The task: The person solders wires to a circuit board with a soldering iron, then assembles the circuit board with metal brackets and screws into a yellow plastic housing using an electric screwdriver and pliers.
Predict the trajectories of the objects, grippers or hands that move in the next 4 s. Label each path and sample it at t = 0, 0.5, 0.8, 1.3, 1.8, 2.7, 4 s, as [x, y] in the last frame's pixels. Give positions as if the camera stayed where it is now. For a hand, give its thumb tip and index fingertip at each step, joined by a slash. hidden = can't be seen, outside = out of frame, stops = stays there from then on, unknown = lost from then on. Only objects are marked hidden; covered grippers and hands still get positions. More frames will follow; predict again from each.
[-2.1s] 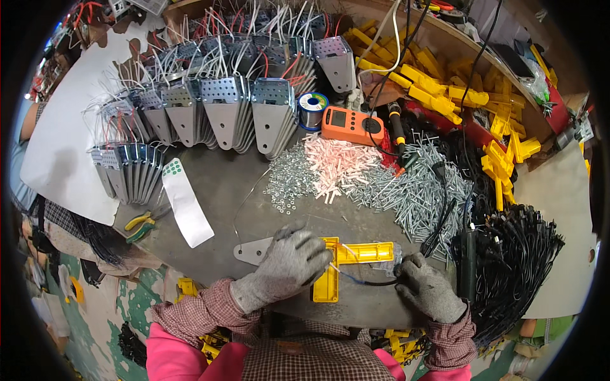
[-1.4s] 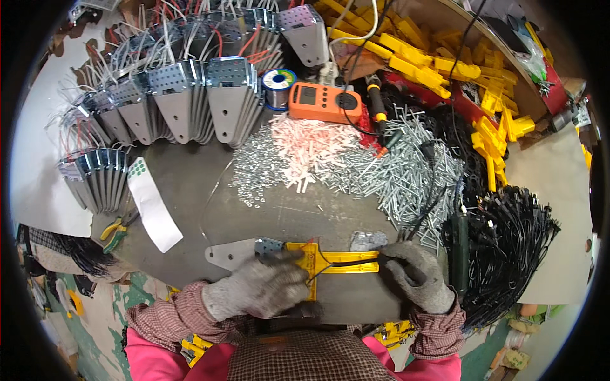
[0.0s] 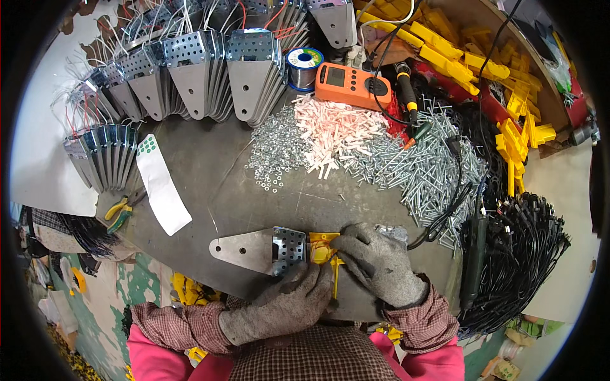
yellow plastic housing cover: hidden hidden hidden hidden hidden [531, 123] [329, 268]
left hand: [318, 308]/[327, 284] [324, 312]/[324, 284] [323, 316]/[326, 291] [317, 313]/[327, 291] [305, 305]/[321, 282] [331, 309]/[332, 286] [318, 312]/[329, 293]
right hand: [349, 257]/[340, 240] [351, 264]/[320, 242] [333, 268]/[320, 248] [323, 264]/[324, 261] [320, 284]/[314, 257] [521, 155]/[517, 130] [355, 264]/[353, 238]

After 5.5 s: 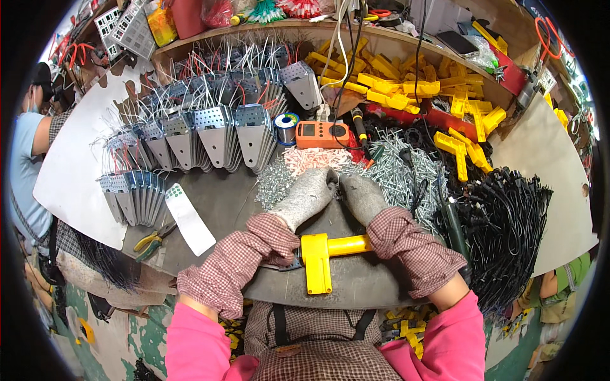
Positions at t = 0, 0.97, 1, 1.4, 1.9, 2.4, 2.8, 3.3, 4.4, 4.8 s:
yellow tool housing with metal heating plate: [313, 252] [313, 252] [313, 252] [313, 252] [313, 252] [313, 252] [318, 261] [321, 285] [322, 262] [312, 263]
yellow plastic housing cover: [320, 255] [320, 255] [320, 255] [320, 255] [320, 255] [320, 255] [322, 264] [321, 288] [325, 264] [318, 266]
left hand: [331, 185]/[330, 181] [325, 236]/[335, 225] [330, 227]/[339, 217] [335, 219]/[336, 211] [307, 243]/[313, 232] [317, 216]/[319, 208] [366, 236]/[370, 227] [352, 267]/[367, 246] [377, 217]/[384, 210] [353, 231]/[353, 224]
right hand: [347, 190]/[345, 183] [359, 241]/[354, 232] [354, 243]/[350, 234] [342, 293]/[329, 281] [352, 267]/[341, 248] [355, 193]/[353, 185] [377, 260]/[377, 252] [372, 282]/[357, 266] [368, 263]/[361, 251] [403, 195]/[403, 190]

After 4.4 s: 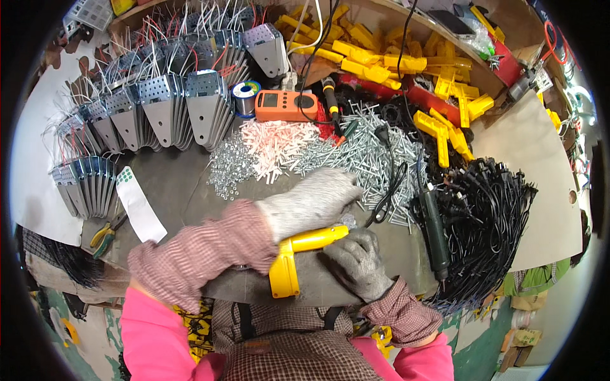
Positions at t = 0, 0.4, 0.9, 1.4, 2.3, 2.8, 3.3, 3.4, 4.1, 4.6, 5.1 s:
yellow tool housing with metal heating plate: [284, 255] [274, 255] [274, 255] [285, 253] [286, 270] [284, 280] [252, 251] [247, 253] [254, 259] [261, 246] [286, 230]
yellow plastic housing cover: [288, 257] [281, 258] [281, 258] [278, 267] [283, 275] [283, 284] [287, 304] [288, 306] [290, 305] [298, 297] [316, 284]
dark green electric screwdriver: [435, 231] [435, 231] [435, 231] [435, 231] [455, 209] [405, 212] [398, 233] [401, 237] [393, 202] [341, 214] [256, 330]
left hand: [346, 206]/[354, 198] [318, 221]/[319, 213] [290, 221]/[306, 207] [294, 245]/[312, 229] [296, 247]/[317, 230] [301, 249]/[323, 232] [303, 272]/[320, 233] [305, 272]/[326, 231] [312, 259]/[323, 232] [315, 256]/[318, 231] [328, 256]/[327, 240]
right hand: [335, 258]/[328, 245] [376, 180]/[376, 175] [356, 274]/[348, 260] [307, 271]/[297, 258] [489, 221]/[464, 160] [436, 244]/[388, 190] [415, 280]/[367, 234] [419, 280]/[369, 242] [427, 243]/[386, 195] [414, 235]/[387, 189] [305, 339]/[269, 323]

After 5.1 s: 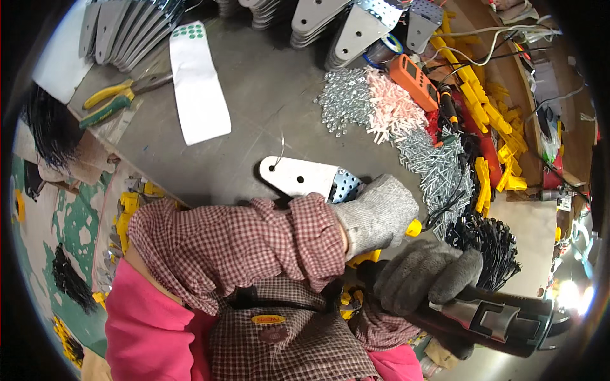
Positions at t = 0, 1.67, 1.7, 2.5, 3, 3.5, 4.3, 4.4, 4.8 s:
yellow tool housing with metal heating plate: [343, 188] [321, 196] [316, 197] [352, 223] [347, 214] [341, 215] [347, 223] [345, 224] [347, 228]
yellow plastic housing cover: [364, 258] [359, 261] [356, 260] [377, 235] [386, 227] [383, 222] stops
dark green electric screwdriver: [462, 310] [481, 300] [489, 295] [457, 222] [471, 214] [450, 229] [447, 225] stops
left hand: [389, 236]/[390, 220] [387, 236]/[391, 211] [384, 236]/[387, 208] [368, 236]/[369, 187] [301, 105]/[301, 96] [321, 199]/[329, 189] [338, 219]/[337, 197] [338, 222]/[336, 200] [328, 219]/[343, 192]
right hand: [464, 317]/[434, 303] [462, 296]/[443, 274] [464, 289]/[445, 261] [434, 226]/[406, 190] [498, 233]/[495, 202] [478, 235]/[474, 220] stops

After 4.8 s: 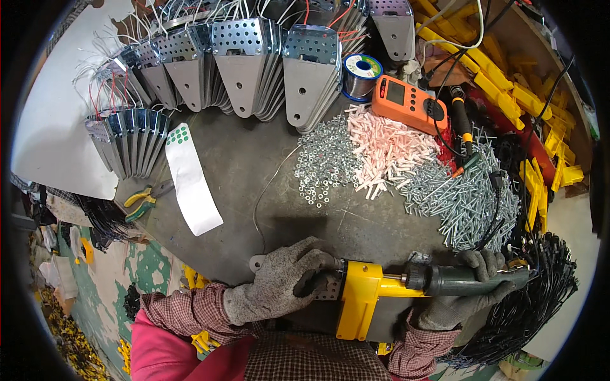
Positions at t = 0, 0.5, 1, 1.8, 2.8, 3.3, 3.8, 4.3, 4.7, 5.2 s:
yellow tool housing with metal heating plate: [358, 284] [358, 285] [356, 282] [353, 286] [355, 290] [361, 312] [356, 306] [303, 310] stops
yellow plastic housing cover: [363, 292] [362, 293] [361, 292] [358, 292] [353, 294] [357, 297] [366, 292] [355, 236] stops
black power cord with plug: [496, 224] [496, 224] [496, 224] [496, 224] [496, 224] [496, 224] [476, 258] [450, 157] [446, 156] [482, 177]
dark green electric screwdriver: [464, 281] [465, 282] [464, 273] [455, 293] [445, 302] [498, 269] hidden hidden hidden [488, 300]
white sheet with green dot stickers: [193, 181] [193, 181] [193, 181] [193, 181] [193, 181] [193, 181] [193, 181] [212, 187] [222, 195] [233, 204]
left hand: [323, 284]/[334, 260] [324, 287]/[334, 269] [321, 274]/[334, 261] [320, 297]/[315, 283] [315, 300]/[322, 288] [299, 298]/[317, 264] [297, 303]/[306, 271] [224, 201]/[196, 158] [227, 165]/[212, 122] [236, 183]/[212, 131]
right hand: [513, 282]/[502, 267] [513, 281]/[502, 265] [511, 272]/[503, 250] [501, 302]/[494, 287] [486, 317]/[479, 297] [488, 285]/[515, 266] [517, 183]/[522, 171] [440, 101]/[435, 96] [431, 105]/[429, 99] [247, 187]/[249, 169]

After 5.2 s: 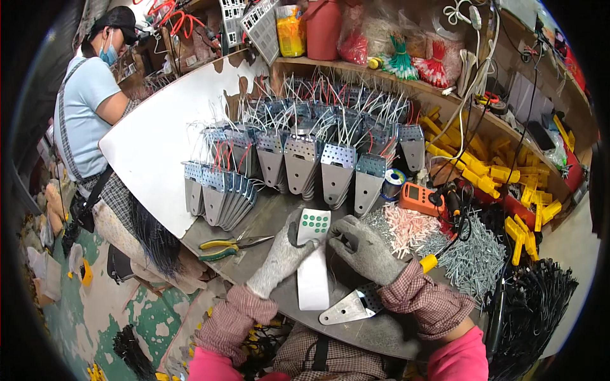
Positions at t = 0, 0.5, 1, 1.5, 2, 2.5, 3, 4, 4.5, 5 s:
yellow tool housing with metal heating plate: [374, 298] [374, 298] [394, 280] [389, 270] [230, 355] hidden hidden hidden hidden hidden
yellow plastic housing cover: [427, 263] [427, 263] [396, 264] [380, 257] [217, 353] hidden hidden hidden hidden hidden
black power cord with plug: [462, 227] [462, 227] [462, 227] [438, 222] hidden hidden hidden hidden hidden hidden
white sheet with green dot stickers: [313, 257] [313, 275] [295, 246] stops
left hand: [316, 244]/[303, 207] [322, 252]/[315, 211] [349, 340]/[360, 309] [410, 286]/[408, 265] [279, 351]/[278, 339] [237, 303]/[238, 297] [402, 277]/[418, 272] [423, 321]/[428, 311] [413, 333]/[424, 303] [401, 344]/[407, 323]
right hand: [334, 243]/[335, 232] [336, 250]/[335, 237] [394, 259]/[393, 252] [422, 193]/[428, 192] outside/[372, 361] [356, 352]/[349, 344] [341, 363]/[333, 358] [514, 236]/[516, 229] [425, 313]/[429, 309] [451, 134]/[451, 135]

